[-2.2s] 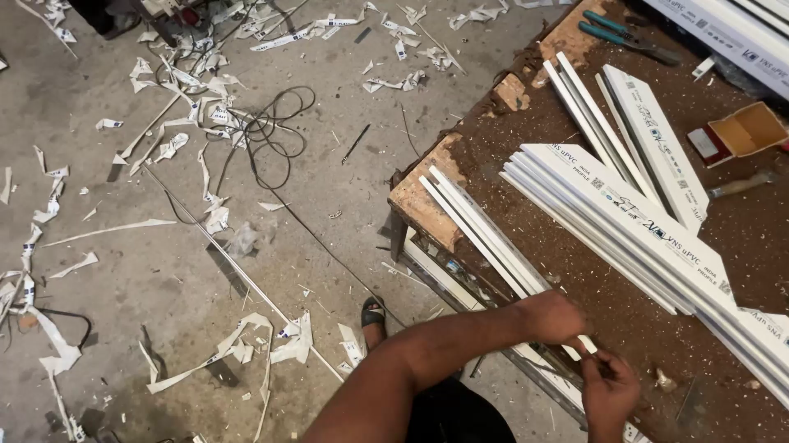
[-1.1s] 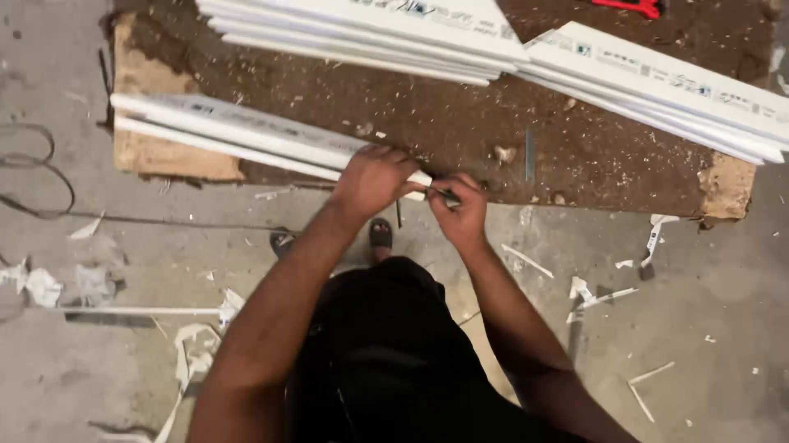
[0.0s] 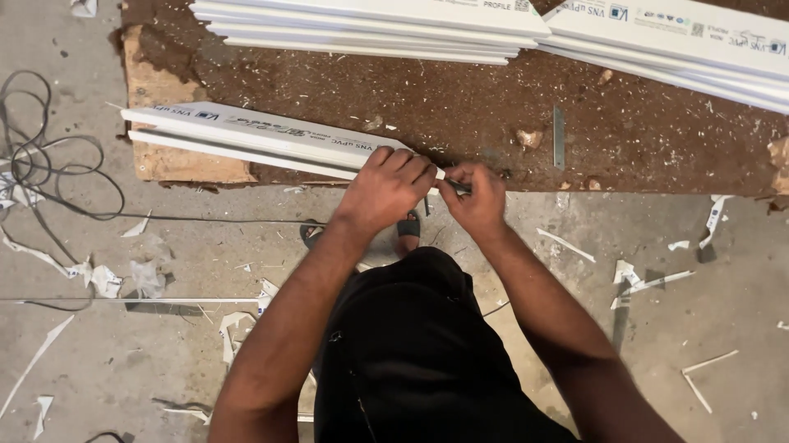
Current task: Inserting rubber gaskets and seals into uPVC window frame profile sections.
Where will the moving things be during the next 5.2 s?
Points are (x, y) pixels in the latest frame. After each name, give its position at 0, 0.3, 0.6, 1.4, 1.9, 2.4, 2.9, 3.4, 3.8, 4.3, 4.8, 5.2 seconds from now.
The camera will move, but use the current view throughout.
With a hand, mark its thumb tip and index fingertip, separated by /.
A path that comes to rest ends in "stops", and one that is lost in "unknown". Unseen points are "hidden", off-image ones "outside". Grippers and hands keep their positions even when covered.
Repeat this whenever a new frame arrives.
short white mitred uPVC profile: (284, 143) (287, 154) (279, 145) (283, 146) (285, 145) (306, 142) (305, 148) (304, 145) (311, 143) (307, 142) (293, 153) (316, 141)
grey rubber gasket strip: (459, 187) (467, 193) (474, 186) (469, 183) (466, 187) (466, 186) (462, 190) (464, 187) (462, 183) (454, 193) (424, 212) (435, 207)
left hand: (420, 185)/(429, 168) (414, 191)/(427, 171) (423, 181)/(422, 159) (438, 186)/(420, 161) (437, 187)/(418, 165) (440, 179)/(425, 153) (437, 179)/(419, 155) (437, 183)/(421, 152) (433, 175)/(425, 150) (418, 169)/(420, 157) (410, 176)/(403, 160) (406, 165)/(399, 155)
right hand: (439, 182)/(459, 175) (450, 190)/(468, 181) (456, 187)/(467, 181) (456, 181)/(466, 176) (457, 189)/(465, 186) (466, 175)/(464, 164) (459, 171)/(467, 163) (452, 163)/(462, 157) (452, 164)/(459, 154) (445, 170)/(447, 157) (413, 197)/(428, 154) (430, 182)/(444, 154)

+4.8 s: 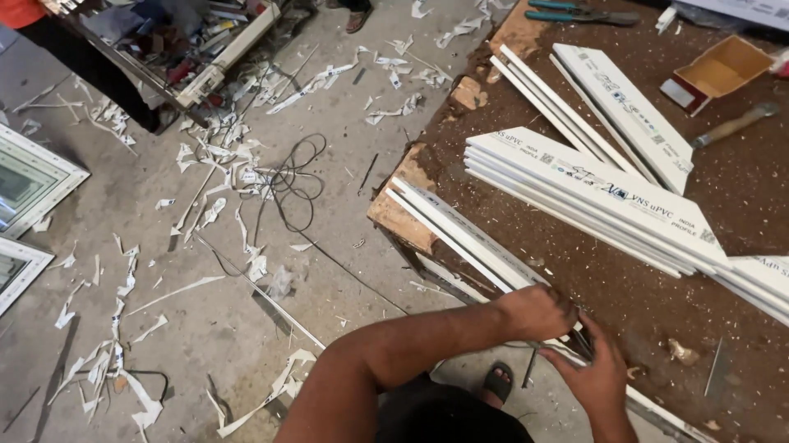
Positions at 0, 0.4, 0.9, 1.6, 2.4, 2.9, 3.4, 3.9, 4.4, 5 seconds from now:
short white mitred uPVC profile: (481, 256) (497, 259) (511, 279) (504, 269) (512, 274) (494, 268) (512, 288) (484, 270) (475, 260) (472, 276)
grey rubber gasket strip: (583, 343) (589, 352) (619, 378) (600, 368) (578, 356) stops
flat steel cutter blade: (715, 367) (715, 367) (715, 367) (715, 367) (715, 367) (715, 367) (715, 367) (715, 367) (702, 368) (691, 384)
left hand: (561, 323)/(561, 308) (561, 313)/(559, 303) (479, 253)/(493, 244) (491, 284)/(497, 255) (495, 290)/(503, 258) (490, 292)/(505, 258) (494, 297)/(505, 261) (473, 284)/(485, 248) (465, 286)/(488, 259) (496, 335)/(509, 275)
right hand: (556, 341)/(587, 315) (571, 342)/(599, 325) (595, 373)/(621, 357) (593, 342)/(589, 321) (513, 281)/(528, 282) (526, 299)/(543, 297) unknown

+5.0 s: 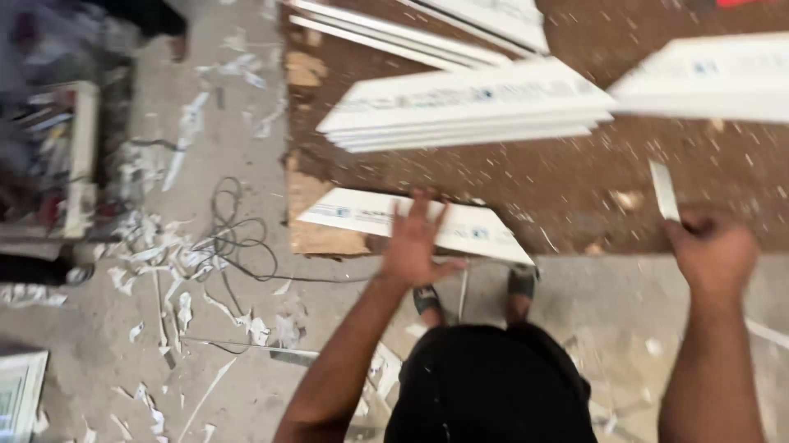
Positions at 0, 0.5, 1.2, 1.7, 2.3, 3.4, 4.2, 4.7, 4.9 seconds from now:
short white mitred uPVC profile: (413, 223) (403, 193) (419, 192) (416, 208) (421, 207) (425, 210) (421, 197) stops
grey rubber gasket strip: (530, 271) hidden hidden (589, 224) (610, 215) (617, 226) (598, 224) (383, 245) (297, 221)
flat steel cutter blade: (664, 192) (679, 219) (583, 265) (570, 251) (575, 247) (555, 246) (644, 237) (655, 175) (627, 182)
left hand: (467, 262)/(445, 199) (531, 249)/(539, 236) (568, 238)/(583, 223) (561, 232)/(570, 214) (570, 229)/(573, 209) (569, 232)/(575, 216) (573, 233)/(582, 225) (391, 237)/(400, 239) (336, 217)/(328, 209)
right hand: (669, 221)/(682, 216) (681, 245)/(683, 259) (589, 286)/(595, 284) (572, 271)/(576, 261) (564, 263)/(566, 253) (555, 258)/(557, 253) (641, 264)/(647, 258) (655, 220)/(672, 206) (555, 236)/(567, 217)

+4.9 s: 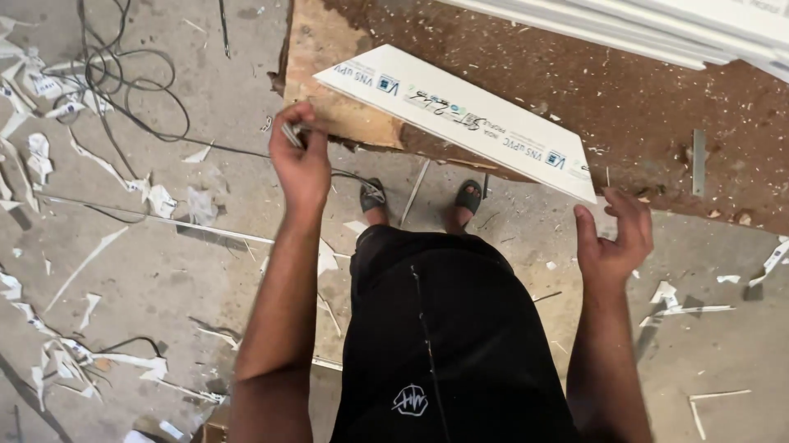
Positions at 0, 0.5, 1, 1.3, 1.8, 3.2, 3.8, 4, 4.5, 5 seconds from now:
short white mitred uPVC profile: (459, 118) (424, 108) (426, 113) (419, 110) (431, 133) outside hidden hidden hidden hidden
white mitred uPVC profile marked ST-2: outside outside outside outside outside outside outside (489, 86) (461, 119) (461, 119)
grey rubber gasket strip: (293, 135) (292, 89) (299, 89) (281, 83) (268, 133) (280, 259) (358, 203) (379, 210) (517, 198) (582, 245)
left hand: (322, 127)/(312, 113) (319, 81)/(304, 58) (327, 83)/(314, 59) (317, 79)/(307, 57) (306, 121)/(298, 111) (291, 247)/(294, 249) (368, 204)/(366, 202) (396, 209)/(392, 212) (522, 223)/(539, 174) (603, 262)/(611, 226)
right hand: (581, 206)/(606, 191) (551, 159)/(565, 148) (551, 163)/(564, 150) (540, 168)/(554, 151) (513, 191)/(535, 132) outside (569, 74)/outside (516, 152)/(552, 71) (520, 218)/(531, 196) (579, 266)/(583, 255)

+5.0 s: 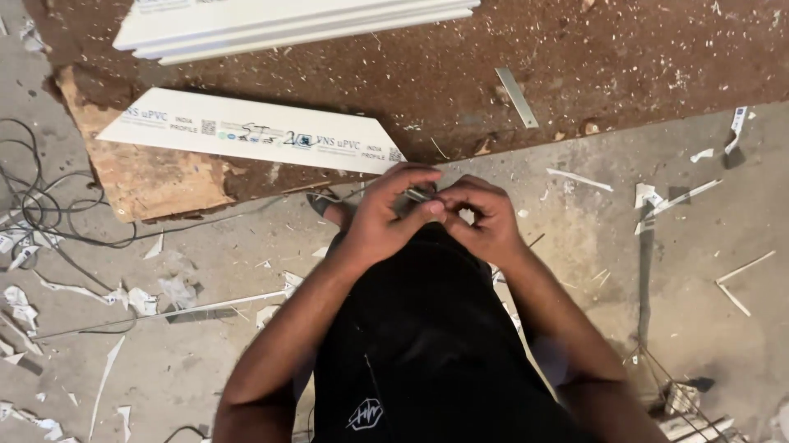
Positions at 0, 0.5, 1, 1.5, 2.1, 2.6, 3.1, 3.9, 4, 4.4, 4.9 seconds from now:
white mitred uPVC profile marked ST-2: (256, 133) (256, 133) (333, 116) (298, 106) (296, 105) (288, 100) (287, 108) (329, 109) stops
grey rubber gasket strip: (425, 197) (459, 168) (476, 155) (470, 154) (470, 156) (483, 162) (484, 163) (494, 169) (496, 167) (510, 151) (502, 152)
left hand: (437, 208)/(437, 171) (404, 200)/(402, 188) (433, 185)/(437, 167) (429, 183)/(430, 169) (425, 186)/(437, 166) (373, 186)/(353, 139) (336, 171)/(283, 124) (354, 138)/(286, 112) (354, 138)/(287, 112) (345, 145)/(285, 113) (346, 150)/(290, 120)
right hand: (441, 216)/(438, 205) (467, 178)/(464, 169) (490, 159)/(485, 151) (480, 158)/(474, 151) (467, 162)/(461, 152) (483, 178)/(484, 158) (489, 181)/(492, 157) (465, 168)/(475, 147) (467, 165)/(475, 144) (479, 147)/(484, 134) (478, 153)/(480, 139)

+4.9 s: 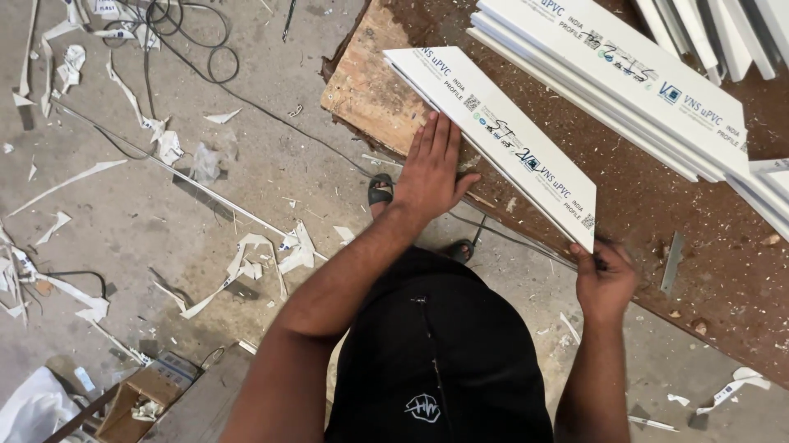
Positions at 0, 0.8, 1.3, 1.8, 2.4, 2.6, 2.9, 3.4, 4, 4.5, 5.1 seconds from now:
white mitred uPVC profile marked ST-2: (505, 135) (494, 93) (486, 131) (474, 103) (476, 122) (478, 116) (477, 117) (475, 116) (481, 109) (472, 108) (473, 129)
grey rubber gasket strip: (599, 261) (586, 225) (586, 253) (577, 237) (580, 243) (580, 241) (580, 241) (580, 237) (589, 234) (587, 230) (500, 207)
flat steel cutter blade: (672, 262) (680, 205) (685, 245) (573, 258) (594, 252) (589, 244) (585, 241) (588, 235) (589, 231) (588, 234) (634, 209)
left hand: (477, 176)/(450, 121) (573, 214)/(585, 198) (580, 248)/(585, 234) (573, 230)/(574, 223) (569, 231)/(573, 224) (573, 228)/(575, 220) (574, 229)/(575, 221) (574, 226)/(576, 221) (577, 226)/(578, 220) (584, 223)/(583, 214) (496, 207)/(492, 208)
right hand: (576, 249)/(585, 239) (650, 223)/(668, 219) (666, 260)/(668, 266) (550, 272)/(561, 269) (564, 249)/(576, 238) (560, 243)/(572, 233) (558, 240)/(567, 234) (556, 242)/(568, 228) (559, 234)/(570, 223) (558, 248)/(572, 235) (640, 231)/(657, 227)

